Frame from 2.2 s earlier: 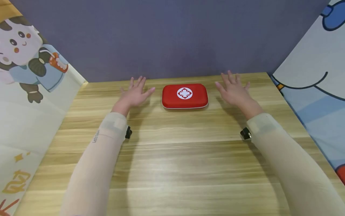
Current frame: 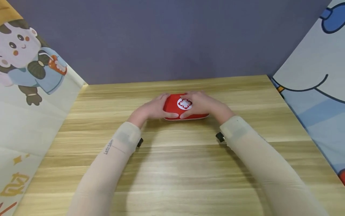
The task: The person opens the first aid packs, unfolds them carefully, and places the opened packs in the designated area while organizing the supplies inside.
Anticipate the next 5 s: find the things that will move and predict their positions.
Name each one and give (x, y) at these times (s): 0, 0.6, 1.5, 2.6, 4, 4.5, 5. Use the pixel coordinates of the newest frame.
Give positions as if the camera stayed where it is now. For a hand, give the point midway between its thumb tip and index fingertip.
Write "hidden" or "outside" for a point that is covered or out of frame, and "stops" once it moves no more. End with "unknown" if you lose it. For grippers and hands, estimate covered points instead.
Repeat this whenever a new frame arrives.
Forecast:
left hand: (175, 103) (166, 96) (162, 101) (158, 110) (158, 117) stops

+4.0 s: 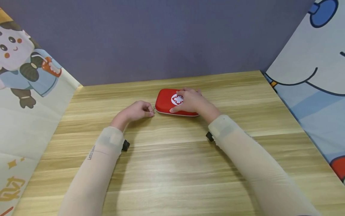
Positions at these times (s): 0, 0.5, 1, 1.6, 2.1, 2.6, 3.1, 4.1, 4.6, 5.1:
left hand: (154, 116) (153, 116) (155, 115) (156, 112) (159, 106) (159, 105) (157, 105) (159, 107) stops
right hand: (175, 101) (174, 100) (173, 104) (178, 118) (176, 118) (176, 118) (176, 118) (172, 116) (172, 114) (172, 112)

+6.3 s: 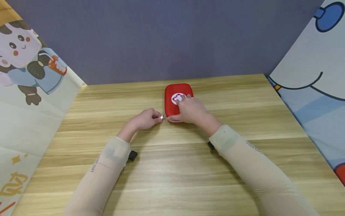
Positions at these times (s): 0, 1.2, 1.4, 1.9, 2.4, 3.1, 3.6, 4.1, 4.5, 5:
red zippered first aid case: (180, 103) (179, 102) (179, 102) (180, 103) (186, 107) stops
left hand: (162, 123) (163, 129) (162, 129) (161, 127) (162, 123) (161, 121) (161, 124) (164, 128) (167, 133) (171, 135)
right hand: (175, 112) (174, 112) (174, 114) (177, 115) (184, 115) (185, 110) stops

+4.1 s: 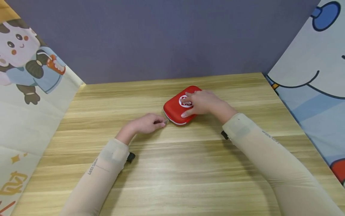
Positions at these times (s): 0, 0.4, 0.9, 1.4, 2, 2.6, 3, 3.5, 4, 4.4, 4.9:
left hand: (163, 127) (167, 132) (170, 133) (173, 134) (181, 134) (182, 135) (171, 125) (170, 115) (172, 120) (170, 110) (171, 102)
right hand: (183, 108) (183, 109) (183, 109) (183, 109) (182, 109) (183, 109) (182, 110) (184, 105) (189, 102) (180, 107) (186, 101)

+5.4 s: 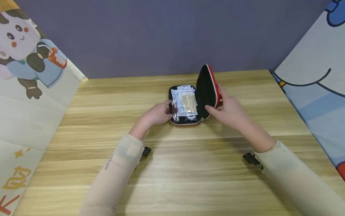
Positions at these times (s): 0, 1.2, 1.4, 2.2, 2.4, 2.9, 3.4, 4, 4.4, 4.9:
clear bag of cotton swabs: (188, 103) (188, 103) (188, 103) (186, 102) (186, 103) (188, 102) (194, 98) (221, 90) (226, 95) (219, 98)
right hand: (213, 94) (226, 111) (223, 107) (187, 92) (186, 94) (188, 93) (196, 88) (227, 76) (230, 86) (224, 91)

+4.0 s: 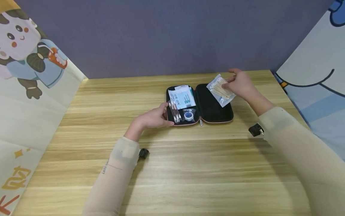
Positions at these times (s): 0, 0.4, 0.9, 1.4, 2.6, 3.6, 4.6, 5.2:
clear bag of cotton swabs: (221, 91) (226, 96) (220, 98) (211, 98) stops
white packets with green print: (182, 98) (182, 98) (182, 98) (182, 98) (182, 98) (186, 98) (211, 73) (202, 88)
small white sachet: hidden hidden hidden hidden hidden hidden (189, 81) (187, 97)
right hand: (228, 76) (231, 86) (224, 91) (217, 92) (212, 87) (192, 103) (218, 71) (212, 82)

